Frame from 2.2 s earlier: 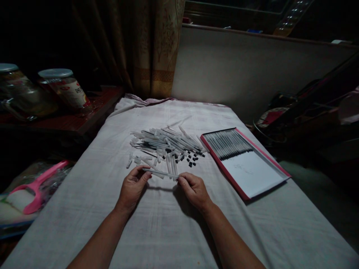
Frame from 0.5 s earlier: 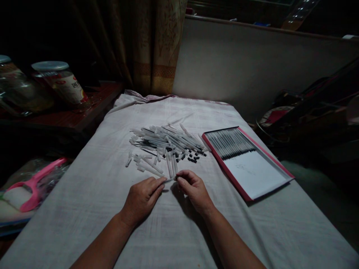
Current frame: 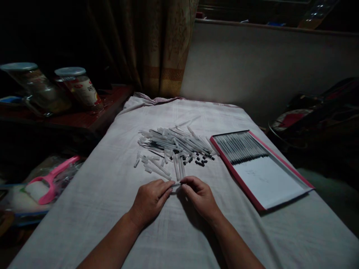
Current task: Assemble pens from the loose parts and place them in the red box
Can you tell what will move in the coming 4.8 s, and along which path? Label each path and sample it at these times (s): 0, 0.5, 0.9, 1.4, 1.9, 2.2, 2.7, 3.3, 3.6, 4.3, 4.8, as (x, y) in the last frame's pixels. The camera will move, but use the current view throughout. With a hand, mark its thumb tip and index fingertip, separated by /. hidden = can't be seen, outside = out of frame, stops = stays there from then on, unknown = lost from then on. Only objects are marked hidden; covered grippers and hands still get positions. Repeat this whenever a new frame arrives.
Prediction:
translucent pen barrel: (170, 185) (170, 189) (170, 189) (170, 186) (151, 170) (154, 170) (166, 180) (165, 180) (169, 181) (174, 185) (185, 176)
translucent pen cap: hidden hidden hidden hidden hidden (166, 156) (181, 178) (180, 181) (179, 181) hidden hidden
left hand: (172, 191)/(174, 185) (171, 192)/(174, 190) (171, 191)/(174, 188) (171, 190)/(174, 186) (151, 173)/(152, 168) (152, 173)/(154, 170) (165, 185)/(167, 180) (165, 185)/(167, 179) (166, 186)/(169, 180) (169, 190)/(172, 185) (170, 184)/(173, 178)
right hand: (183, 185)/(181, 184) (182, 188)/(176, 187) (180, 186)/(175, 186) (189, 181)/(185, 178) (171, 163)/(169, 158) (168, 160)/(164, 154) (182, 172)/(185, 170) (178, 184)/(178, 174) (180, 183)/(177, 179) (180, 187)/(174, 185) (189, 178)/(189, 175)

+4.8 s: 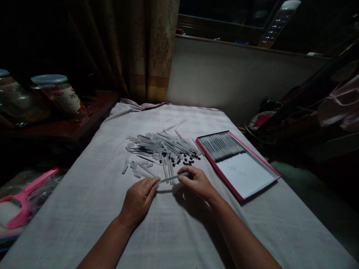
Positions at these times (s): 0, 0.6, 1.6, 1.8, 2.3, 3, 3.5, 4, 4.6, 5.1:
translucent pen barrel: (173, 177) (229, 135) (220, 143) hidden hidden hidden hidden hidden hidden hidden
translucent pen barrel: hidden (165, 170) (165, 170) (165, 170) (162, 171) (138, 177) (137, 179) (145, 181) (146, 182) (148, 182)
black ink refill: hidden hidden hidden hidden hidden hidden (161, 161) (177, 179) stops
left hand: (159, 186)/(161, 181) (156, 183)/(159, 178) (153, 180)/(157, 178) (152, 179)/(154, 182) (150, 179)/(152, 187) (140, 183)/(143, 174) (138, 183)/(141, 174) (141, 186)/(147, 178) (144, 189)/(150, 180) (144, 189)/(150, 181)
right hand: (176, 179)/(176, 176) (225, 135)/(223, 135) (217, 138)/(216, 137) (191, 150)/(189, 151) (171, 178)/(173, 177) (165, 175)/(162, 173) (167, 171)/(164, 170) (194, 176)/(192, 175) stops

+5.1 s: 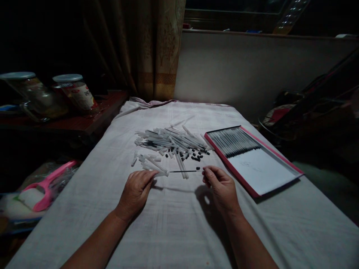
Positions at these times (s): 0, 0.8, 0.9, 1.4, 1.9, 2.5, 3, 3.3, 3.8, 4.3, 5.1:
translucent pen barrel: (155, 173) (166, 180) (165, 180) (165, 181) (165, 182) (167, 182) (169, 184) (169, 185) (169, 184) (168, 185) (172, 182)
small black pen plug: (198, 168) (198, 168) (197, 168) (186, 175) (185, 178) (180, 181) (180, 181) (180, 182) (181, 182) hidden hidden
left hand: (152, 180)/(158, 173) (163, 187)/(165, 180) (163, 186)/(165, 180) (163, 186)/(165, 181) (162, 186)/(165, 181) (163, 187)/(166, 182) (164, 189)/(167, 184) (165, 190)/(169, 186) (164, 190)/(167, 185) (164, 189)/(168, 185) (164, 188)/(165, 182)
right hand: (204, 169)/(201, 169) (200, 170)/(196, 163) (199, 171)/(196, 168) (187, 177)/(184, 175) (184, 177)/(185, 176) (181, 183)/(180, 181) (182, 184)/(178, 183) (182, 183)/(180, 191) (182, 185)/(179, 184) (182, 186)/(179, 185) (184, 181)/(183, 189)

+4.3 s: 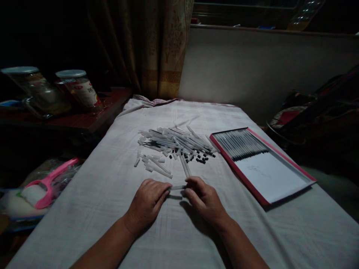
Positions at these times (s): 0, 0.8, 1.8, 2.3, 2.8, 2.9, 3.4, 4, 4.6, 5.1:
translucent pen barrel: (173, 188) (177, 185) (184, 178) (187, 177) (179, 178) (179, 179) (180, 183) (245, 139) (247, 142) hidden
translucent pen cap: hidden hidden (145, 159) (153, 165) (162, 171) (164, 172) (168, 179) hidden hidden hidden
left hand: (169, 192)/(172, 188) (169, 191)/(170, 184) (149, 170)/(151, 166) (155, 163)/(154, 160) (160, 169)/(158, 169) (161, 170)/(160, 171) (169, 176)/(167, 177) (160, 168)/(161, 164) stops
right hand: (188, 189)/(184, 188) (190, 185)/(188, 193) (194, 181)/(191, 182) (196, 182)/(192, 181) (191, 185)/(187, 184) (191, 185)/(187, 185) (190, 188)/(184, 191) (251, 147)/(248, 146) (251, 141)/(251, 142) (208, 142)/(205, 142)

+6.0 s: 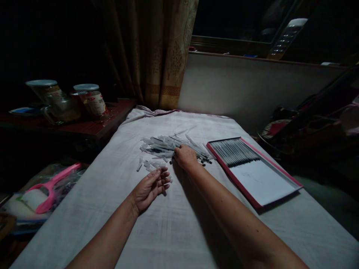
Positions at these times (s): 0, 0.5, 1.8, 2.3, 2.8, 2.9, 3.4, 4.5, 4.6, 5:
translucent pen barrel: (175, 153) (176, 177) (162, 170) (163, 172) (161, 172) (161, 172) (161, 173) (161, 171) stops
left hand: (163, 173)/(166, 169) (173, 189)/(173, 180) (161, 173)/(162, 173) (163, 175)/(163, 174) (161, 175)/(162, 173) (162, 175)/(162, 173) (162, 175)/(163, 173) (160, 173)/(163, 169) stops
right hand: (175, 154)/(175, 152) (187, 178)/(181, 176) (172, 157)/(174, 157) (174, 158)/(174, 158) (172, 159)/(173, 160) (172, 159)/(172, 160) (172, 159)/(173, 159) (193, 139)/(194, 144) (195, 137)/(196, 143) (191, 137)/(193, 144)

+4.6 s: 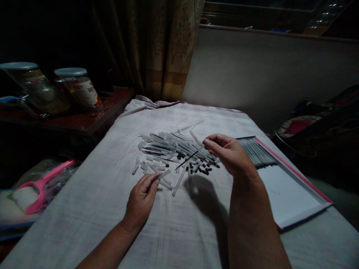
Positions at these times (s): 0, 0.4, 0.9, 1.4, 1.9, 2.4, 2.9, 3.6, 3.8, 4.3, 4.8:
translucent pen barrel: (160, 176) (158, 176) (159, 176) (161, 177) (158, 173) (164, 177) (174, 186) (178, 191) stops
black ink refill: (190, 157) (182, 158) (180, 159) (174, 166) hidden hidden hidden hidden hidden hidden hidden
small black pen plug: hidden hidden hidden hidden hidden (177, 165) (184, 182) (189, 188) (189, 188) (189, 189) hidden
left hand: (158, 180)/(162, 174) (157, 180)/(161, 175) (157, 180)/(161, 174) (159, 182)/(162, 175) (156, 179)/(157, 173) (161, 183)/(165, 176) (170, 193)/(175, 185) (172, 196)/(178, 190) stops
right hand: (203, 141)/(204, 146) (198, 141)/(199, 148) (192, 144)/(194, 149) (182, 153)/(179, 157) (170, 166)/(166, 166) (178, 166)/(174, 164) (186, 186)/(181, 182) (191, 192)/(187, 187) (190, 191)/(187, 194) stops

